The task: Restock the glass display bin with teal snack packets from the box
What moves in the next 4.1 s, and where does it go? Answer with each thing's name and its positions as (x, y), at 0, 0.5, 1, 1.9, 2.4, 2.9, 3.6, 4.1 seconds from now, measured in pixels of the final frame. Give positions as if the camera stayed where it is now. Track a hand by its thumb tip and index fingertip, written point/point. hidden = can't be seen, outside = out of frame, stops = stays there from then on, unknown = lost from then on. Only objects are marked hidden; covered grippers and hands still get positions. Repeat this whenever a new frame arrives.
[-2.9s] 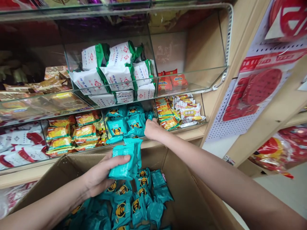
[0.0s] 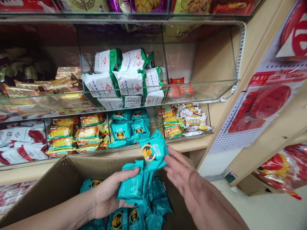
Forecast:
bunch of teal snack packets: (134, 184) (139, 186) (138, 188) (143, 210) (141, 213) (145, 209) (130, 194) (135, 180)
teal snack packet: (153, 151) (145, 184) (143, 186) (147, 220) (144, 227) (147, 223) (130, 205) (131, 188)
teal snack packet: hidden hidden (157, 166) hidden hidden hidden (150, 131) (153, 150)
left hand: (139, 169)/(145, 177) (137, 164)/(151, 181) (138, 170)/(149, 177) (142, 197)/(156, 192) (140, 202)/(154, 191) (142, 202)/(154, 189) (129, 183)/(143, 173) (131, 169)/(141, 174)
right hand: (189, 171)/(165, 155) (151, 217)/(155, 173) (161, 177)/(159, 159) (151, 129)/(150, 131) (143, 135)/(144, 132) (143, 124)/(145, 117) (158, 128)/(161, 130) (160, 156)/(162, 162)

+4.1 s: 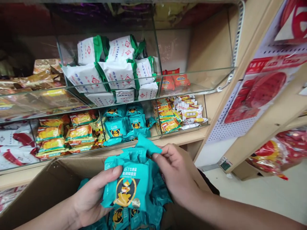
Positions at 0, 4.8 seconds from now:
bunch of teal snack packets: (130, 179) (115, 192)
teal snack packet: (127, 187) (113, 207)
teal snack packet: (149, 146) (127, 150)
left hand: (126, 168)/(137, 171) (113, 185)/(125, 175)

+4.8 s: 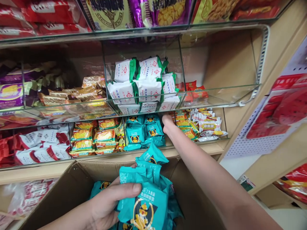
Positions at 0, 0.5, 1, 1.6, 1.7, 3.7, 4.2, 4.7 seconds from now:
bunch of teal snack packets: (144, 195) (152, 191) (148, 189) (153, 202) (152, 202) (152, 212) (153, 208) (152, 211)
teal snack packet: (143, 210) (151, 204) (148, 201) (156, 219) (155, 220) outside outside outside
teal snack packet: (153, 157) (160, 156) (153, 151) (164, 156) (165, 156) hidden hidden hidden
left hand: (143, 188)/(151, 181) (152, 186)/(157, 181) (149, 182)/(155, 173) (153, 200)/(158, 178) (153, 200)/(157, 179) outside/(165, 185) (154, 229)/(164, 189) (153, 223)/(162, 192)

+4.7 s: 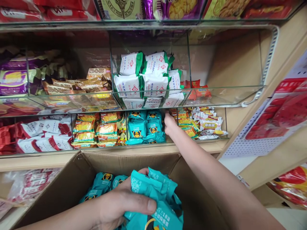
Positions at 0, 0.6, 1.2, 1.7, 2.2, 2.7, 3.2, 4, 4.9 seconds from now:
bunch of teal snack packets: (153, 199) (151, 182) (151, 194) (138, 173) (138, 169) (145, 175) (148, 183) (140, 174) (145, 178)
teal snack packet: (156, 218) (153, 195) (151, 212) (142, 182) (139, 175) (149, 185) (149, 196) (139, 182) (147, 191)
teal snack packet: hidden hidden hidden hidden (161, 148) (160, 148) (162, 156) (160, 154) (174, 129)
left hand: (155, 210)/(163, 183) (152, 176)/(157, 168) (149, 191)/(156, 175) (137, 165)/(146, 158) (134, 159)/(146, 155) (148, 169)/(153, 160) (148, 175)/(156, 161) (139, 164)/(147, 164) (147, 172)/(151, 166)
right hand: (165, 111)/(162, 113) (170, 145)/(162, 141) (162, 108)/(163, 109) (166, 120)/(162, 119) (166, 143)/(163, 146) (166, 145)/(164, 147) (161, 150)/(159, 148) (167, 149)/(171, 144) (177, 136)/(174, 129)

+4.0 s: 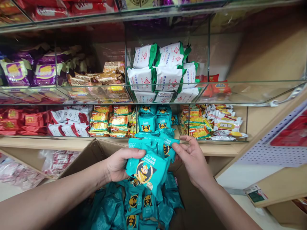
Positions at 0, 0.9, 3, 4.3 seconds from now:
bunch of teal snack packets: (146, 163) (151, 168) (155, 193) (153, 199)
teal snack packet: (145, 171) (153, 179) (157, 212) (153, 222)
teal snack packet: (167, 148) (184, 125) hidden (167, 112)
left hand: (146, 154)/(154, 155) (153, 162)/(158, 157) (154, 206)/(167, 167) (153, 218)/(163, 188)
right hand: (175, 144)/(180, 139) (186, 132)/(183, 125) unknown

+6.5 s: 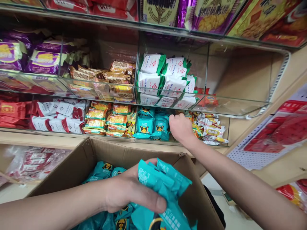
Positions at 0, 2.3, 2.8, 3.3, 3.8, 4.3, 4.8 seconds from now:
bunch of teal snack packets: (162, 197) (162, 191) (161, 186) (162, 187) (162, 186) (161, 187) (159, 187)
left hand: (163, 209)/(174, 180) (159, 215)/(170, 185) (160, 223)/(170, 185) (166, 215)/(176, 187) (163, 209)/(175, 181) (162, 209)/(174, 179) (159, 200)/(170, 174)

